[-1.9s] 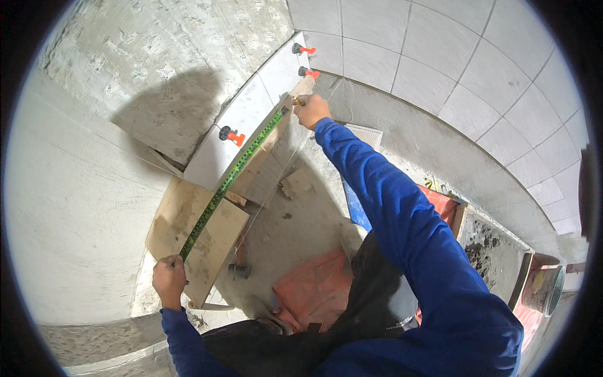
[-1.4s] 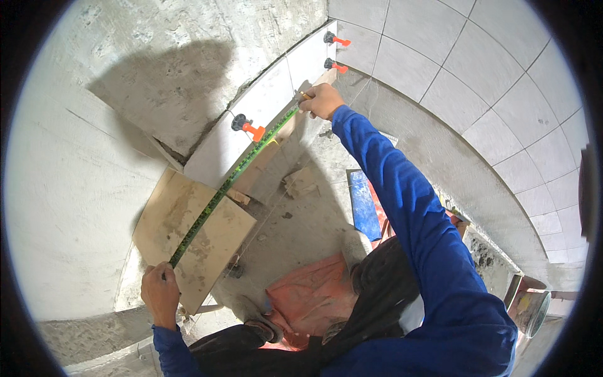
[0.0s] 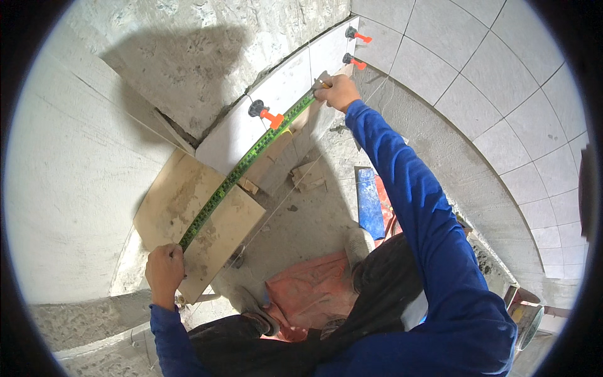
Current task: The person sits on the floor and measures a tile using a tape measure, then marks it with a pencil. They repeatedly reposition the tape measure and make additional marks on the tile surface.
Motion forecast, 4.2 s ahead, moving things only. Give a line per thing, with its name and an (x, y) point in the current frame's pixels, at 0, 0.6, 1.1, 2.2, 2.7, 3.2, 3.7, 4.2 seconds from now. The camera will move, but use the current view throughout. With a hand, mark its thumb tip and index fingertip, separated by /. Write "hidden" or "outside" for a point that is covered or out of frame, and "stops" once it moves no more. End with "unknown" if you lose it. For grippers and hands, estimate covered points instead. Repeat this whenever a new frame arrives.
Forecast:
green tape measure: (233, 177) (235, 181) (235, 182) (235, 181) (231, 189) (227, 195) (230, 201) (227, 208)
yellow pencil: (325, 84) (326, 86) (325, 87) (322, 85) (345, 84) (267, 160) (245, 180) (246, 179)
right hand: (315, 95)/(317, 91) (317, 96)/(320, 92) (317, 97)/(320, 93) (314, 93)/(317, 93) (343, 91)/(344, 96) (245, 151)/(247, 151) (245, 186)/(239, 176) (245, 185)/(242, 180)

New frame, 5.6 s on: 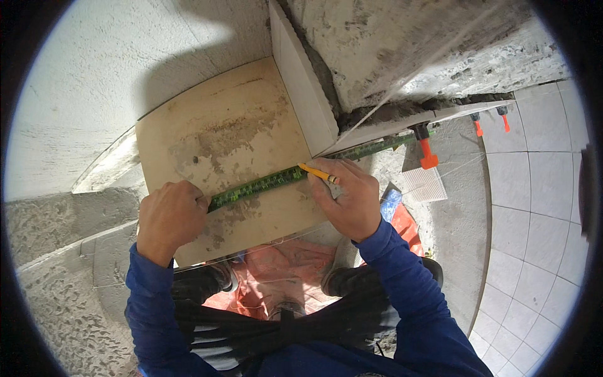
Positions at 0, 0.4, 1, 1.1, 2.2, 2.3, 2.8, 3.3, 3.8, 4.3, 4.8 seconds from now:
yellow pencil: (318, 173) (318, 168) (314, 169) (315, 169) (314, 168) (316, 169) (331, 181) (336, 171) (319, 173) (308, 199) (328, 168)
right hand: (315, 180)/(315, 163) (313, 179)/(316, 163) (311, 179)/(312, 162) (311, 178)/(311, 162) (310, 178)/(312, 162) (310, 178)/(312, 162) (324, 190)/(325, 174) (330, 178)/(327, 163) (316, 182)/(313, 165) (305, 201)/(299, 179) (323, 173)/(324, 159)

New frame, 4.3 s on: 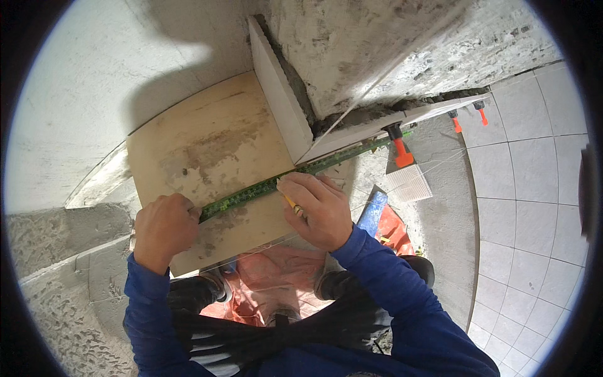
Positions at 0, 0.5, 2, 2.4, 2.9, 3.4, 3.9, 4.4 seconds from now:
yellow pencil: (293, 204) (310, 173) (296, 174) stops
right hand: (290, 206)/(283, 185) (305, 178)/(306, 166) (296, 183)/(294, 168) stops

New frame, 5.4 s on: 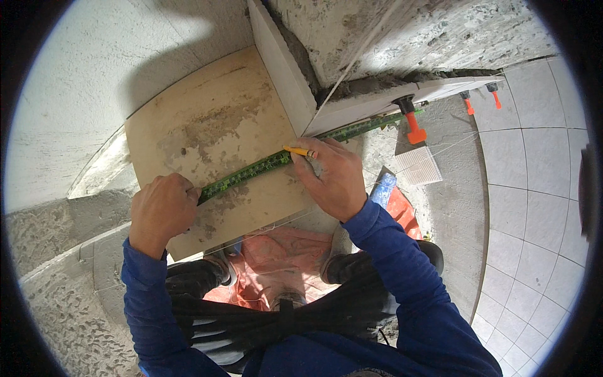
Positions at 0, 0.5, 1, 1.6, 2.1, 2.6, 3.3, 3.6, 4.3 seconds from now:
yellow pencil: (300, 151) (300, 151) (300, 151) (300, 152) (299, 151) (302, 157) (307, 177) (306, 186) (328, 171)
right hand: (298, 162)/(297, 145) (299, 161)/(296, 145) (298, 162)/(296, 144) (299, 163)/(298, 145) (297, 163)/(297, 145) (298, 164)/(297, 147) (304, 183)/(299, 166) (301, 193)/(296, 174) (320, 176)/(319, 165)

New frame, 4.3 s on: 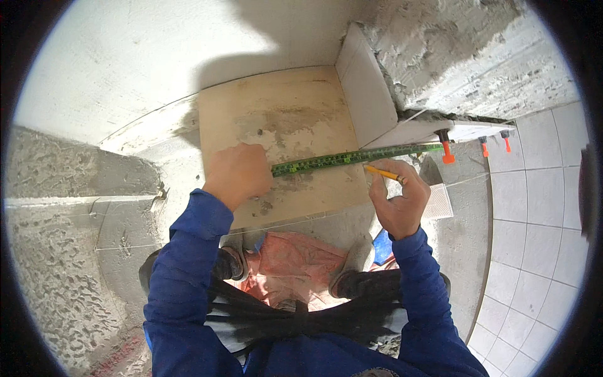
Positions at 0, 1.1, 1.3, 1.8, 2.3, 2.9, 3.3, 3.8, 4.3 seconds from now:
yellow pencil: (384, 173) (367, 168) (365, 164) (373, 161) (361, 158) (357, 156) stops
right hand: (377, 177)/(379, 168) (362, 181)/(367, 160) (361, 178)/(360, 156) (369, 170)/(370, 157) (358, 164)/(360, 153) (356, 163)/(357, 152) stops

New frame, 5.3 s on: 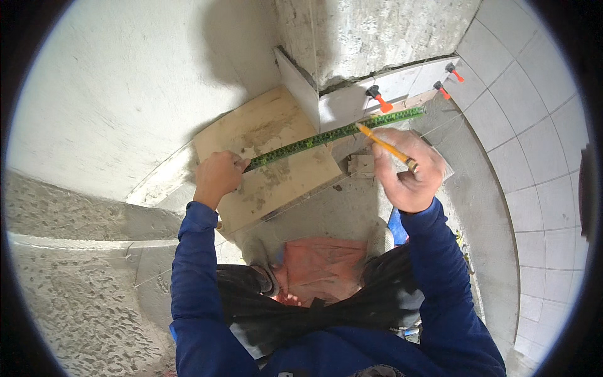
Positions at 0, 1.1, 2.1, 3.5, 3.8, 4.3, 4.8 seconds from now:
green tape measure: (314, 141) (174, 102) (144, 106) (194, 132) (201, 132) (206, 133) (207, 130)
yellow pencil: (386, 146) (514, 136) (494, 130) (495, 141) (492, 138) stops
left hand: (247, 162)/(239, 168) (145, 207)/(149, 208) (140, 209)/(146, 212) (152, 191)/(150, 196) (156, 184)/(153, 189) stops
right hand: (378, 148)/(380, 134) (510, 127)/(505, 117) (490, 126)/(486, 114) (492, 133)/(488, 120) (491, 132)/(487, 120) (490, 132)/(486, 118) (485, 129)/(482, 116)

